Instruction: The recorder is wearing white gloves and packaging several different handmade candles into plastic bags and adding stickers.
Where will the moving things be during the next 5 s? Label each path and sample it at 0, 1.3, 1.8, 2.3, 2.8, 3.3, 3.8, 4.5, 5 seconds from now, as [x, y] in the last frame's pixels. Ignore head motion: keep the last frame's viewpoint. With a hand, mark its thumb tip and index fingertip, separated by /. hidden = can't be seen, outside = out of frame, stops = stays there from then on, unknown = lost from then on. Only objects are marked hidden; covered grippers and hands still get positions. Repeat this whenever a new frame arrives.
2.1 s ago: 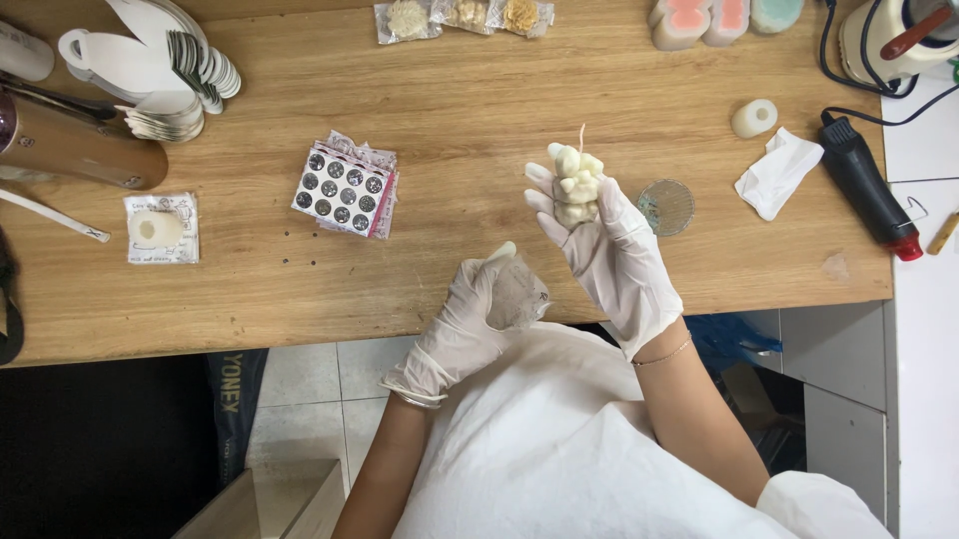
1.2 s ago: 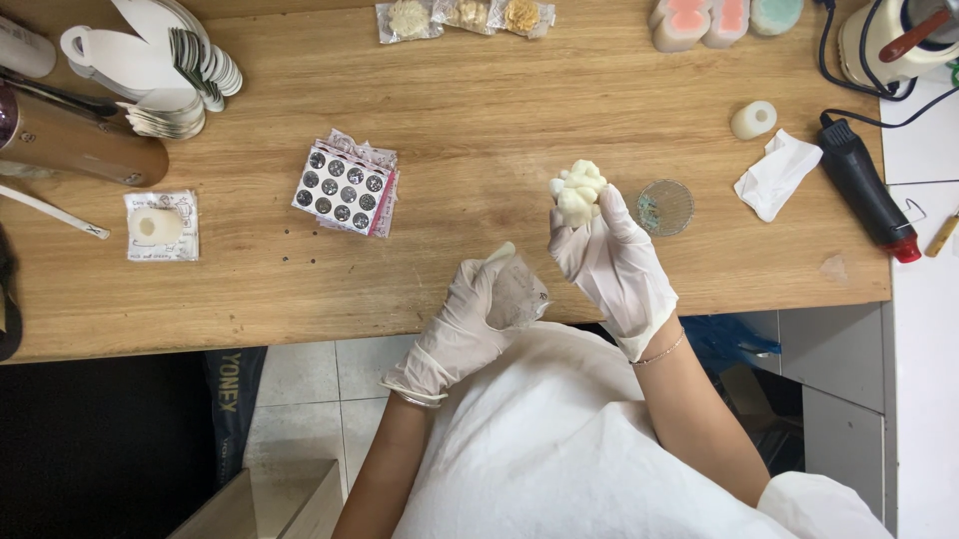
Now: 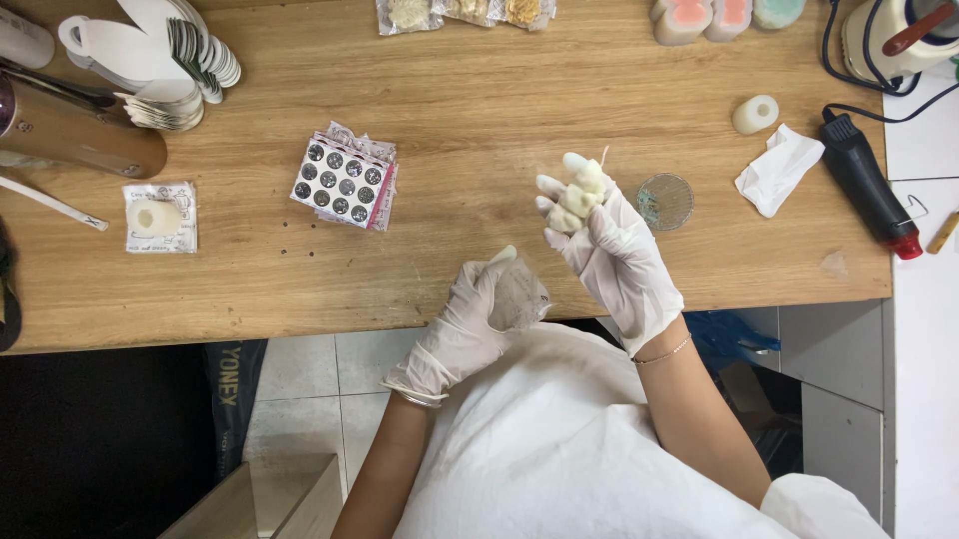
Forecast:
cream sculpted candle: [577, 198] [563, 209] [567, 208] [578, 194] [557, 235] [540, 235] [546, 235] [557, 278] [549, 295]
printed clear plastic bag: [518, 296] [518, 298] [517, 296] [507, 263] [515, 248] [529, 257] [517, 245] [543, 288] [556, 309]
left hand: [513, 333]/[510, 249] [512, 333]/[511, 252] [512, 332]/[511, 249] [523, 294]/[481, 200] [525, 279]/[482, 184] [511, 289]/[509, 197] [496, 245]/[447, 189] [538, 283]/[551, 266] [555, 306]/[564, 291]
right hand: [598, 209]/[574, 159] [548, 236]/[587, 161] [569, 220]/[594, 152] [565, 218]/[605, 149] [576, 215]/[559, 219] [566, 226]/[559, 232] [567, 238]/[561, 225] [555, 294]/[545, 251] [563, 286]/[547, 255]

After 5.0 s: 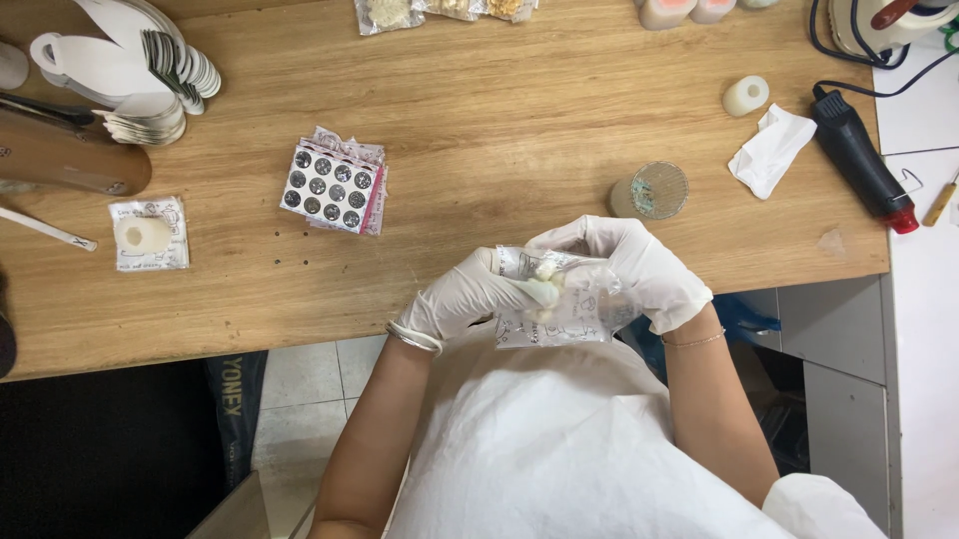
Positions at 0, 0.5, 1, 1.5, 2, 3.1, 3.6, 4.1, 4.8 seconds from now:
cream sculpted candle: [545, 284] [531, 269] [530, 271] [537, 275] [537, 241] [563, 223] [560, 236] [547, 233] [558, 239]
printed clear plastic bag: [553, 298] [554, 270] [559, 259] [560, 251] [552, 204] [559, 200] [560, 209] [550, 209] [554, 233]
left hand: [551, 295]/[560, 280] [529, 245]/[535, 241] [546, 235]/[548, 213] [553, 227]/[554, 209] [472, 209]/[519, 177] [518, 189]/[526, 180] [533, 231]/[484, 157] [557, 258]/[554, 197] [553, 251]/[543, 212]
right hand: [559, 275]/[541, 244] [555, 259]/[542, 220] [546, 246]/[545, 207] [563, 265]/[550, 211] [611, 203]/[615, 180] [618, 191]/[650, 138] [611, 182]/[609, 186] [599, 200]/[593, 206] [601, 204]/[606, 205]

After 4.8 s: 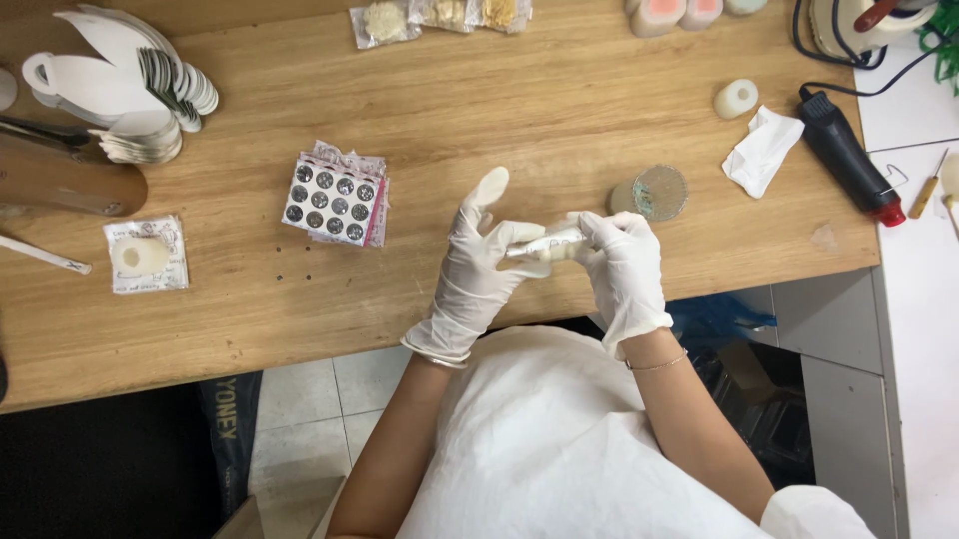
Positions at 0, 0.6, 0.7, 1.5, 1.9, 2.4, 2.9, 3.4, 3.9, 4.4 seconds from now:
cream sculpted candle: [553, 250] [587, 118] [594, 77] outside outside stops
printed clear plastic bag: [548, 244] [587, 120] [594, 77] outside outside stops
printed clear plastic bag: hidden hidden hidden hidden hidden hidden [370, 137] [372, 119] [478, 176] [587, 156]
sheets of round black stickers: [333, 201] [333, 201] [333, 201] [333, 201] [333, 201] [295, 175] [308, 173] [343, 172] [351, 184] [351, 184]
left hand: [547, 262]/[535, 223] [492, 227]/[451, 193] [481, 252]/[433, 215] [487, 326]/[463, 312] [423, 239]/[362, 222] [409, 201]/[325, 126] [400, 191]/[308, 145] [410, 188]/[325, 139] [460, 131]/[443, 112] [572, 122]/[562, 123]
right hand: [592, 213]/[596, 214] [599, 125]/[588, 115] [609, 80]/[601, 74] outside [503, 63]/[509, 66] [387, 141]/[392, 139] [393, 144]/[398, 135] [414, 124]/[417, 120] [520, 163]/[528, 155] [649, 123]/[644, 120]

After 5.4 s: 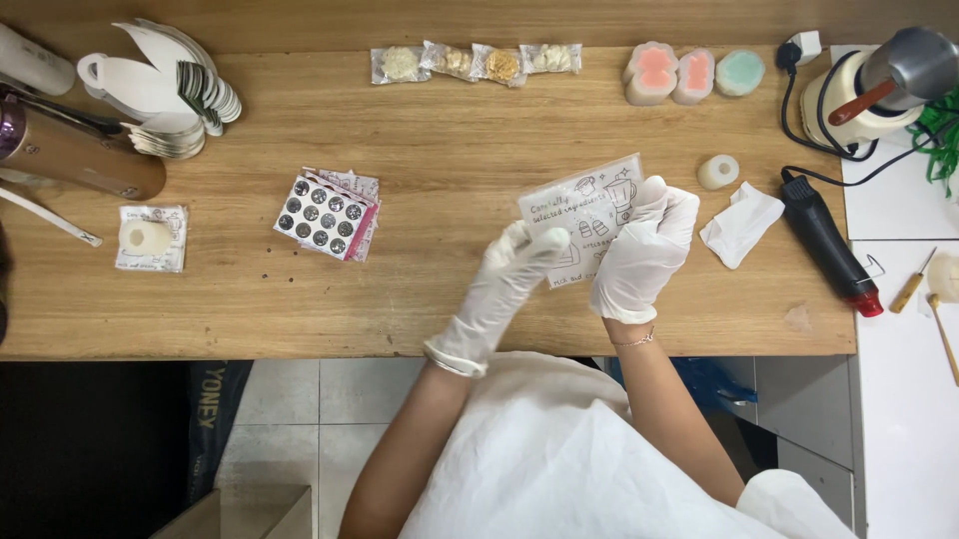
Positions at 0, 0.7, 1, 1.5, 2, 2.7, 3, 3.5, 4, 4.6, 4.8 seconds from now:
printed clear plastic bag: [581, 219] [501, 300] [481, 305] [464, 291] [467, 290] [497, 268] [498, 270] [491, 260] [495, 258] [498, 263] [495, 252]
left hand: [542, 236]/[550, 224] [516, 299]/[481, 240] [486, 301]/[460, 222] [476, 293]/[459, 209] [467, 292]/[463, 204] [496, 276]/[462, 208] [512, 267]/[468, 201] [504, 263]/[458, 188] [508, 263]/[461, 188] [514, 277]/[475, 196] [497, 257]/[441, 179]
right hand: [652, 183]/[639, 202] [509, 292]/[489, 254] [488, 291]/[472, 271] [465, 277]/[483, 221] [490, 267]/[495, 257] [531, 248]/[538, 247] [536, 249]/[547, 250] [542, 252]/[553, 247] [535, 256]/[548, 252] [545, 254]/[547, 252] [545, 253]/[550, 252]

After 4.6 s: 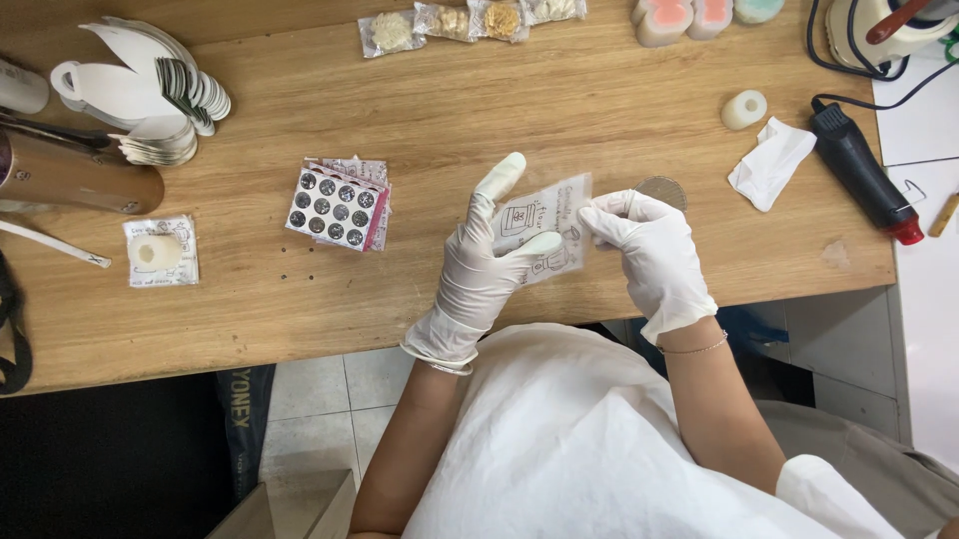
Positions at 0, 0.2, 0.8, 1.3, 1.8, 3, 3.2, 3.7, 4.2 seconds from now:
printed clear plastic bag: [539, 229] [537, 218] [550, 157] [517, 210] [534, 216] [515, 247] [505, 261] [519, 254] [514, 263]
green tree-shaped candle: hidden hidden hidden hidden hidden hidden hidden outside [721, 72]
left hand: [560, 242]/[512, 160] [543, 224]/[477, 146] [536, 215]/[556, 208] [552, 224]/[545, 223] [553, 243]/[540, 250] [537, 270]/[474, 176] [530, 283]/[462, 197] [544, 278]/[476, 187] [536, 288]/[475, 202]
right hand: [586, 214]/[588, 211] [588, 213]/[593, 211] [568, 218]/[576, 184] [562, 227]/[554, 217] [543, 245]/[536, 182] unknown

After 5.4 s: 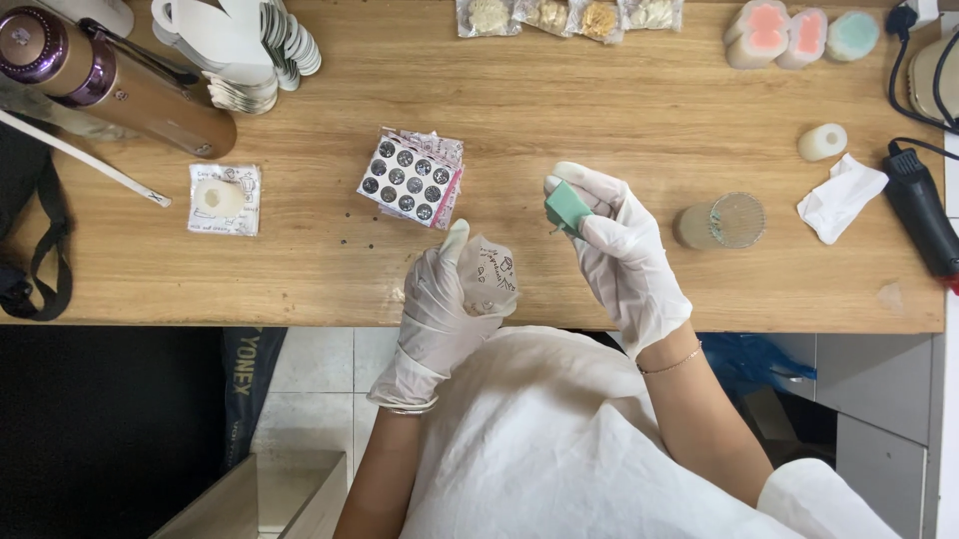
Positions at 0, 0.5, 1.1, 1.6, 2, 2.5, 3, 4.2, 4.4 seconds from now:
printed clear plastic bag: [489, 277] [481, 276] [509, 274] [562, 266] [577, 256] stops
green tree-shaped candle: [568, 208] [584, 212] [603, 219] [660, 211] [678, 201] [696, 198] [687, 204] stops
left hand: [511, 305]/[455, 220] [502, 305]/[453, 219] [529, 307]/[484, 218] [575, 297]/[541, 207] [588, 291]/[559, 197] [590, 288]/[563, 197] [590, 288]/[559, 197] [586, 285]/[556, 197] [582, 284]/[556, 199]
right hand: [588, 223]/[572, 170] [603, 212]/[558, 183] [580, 230]/[606, 194] [634, 224]/[671, 174] [668, 208]/[689, 166] [735, 189]/[679, 172] [718, 194]/[669, 188] [680, 219]/[678, 222] [680, 217]/[686, 221]

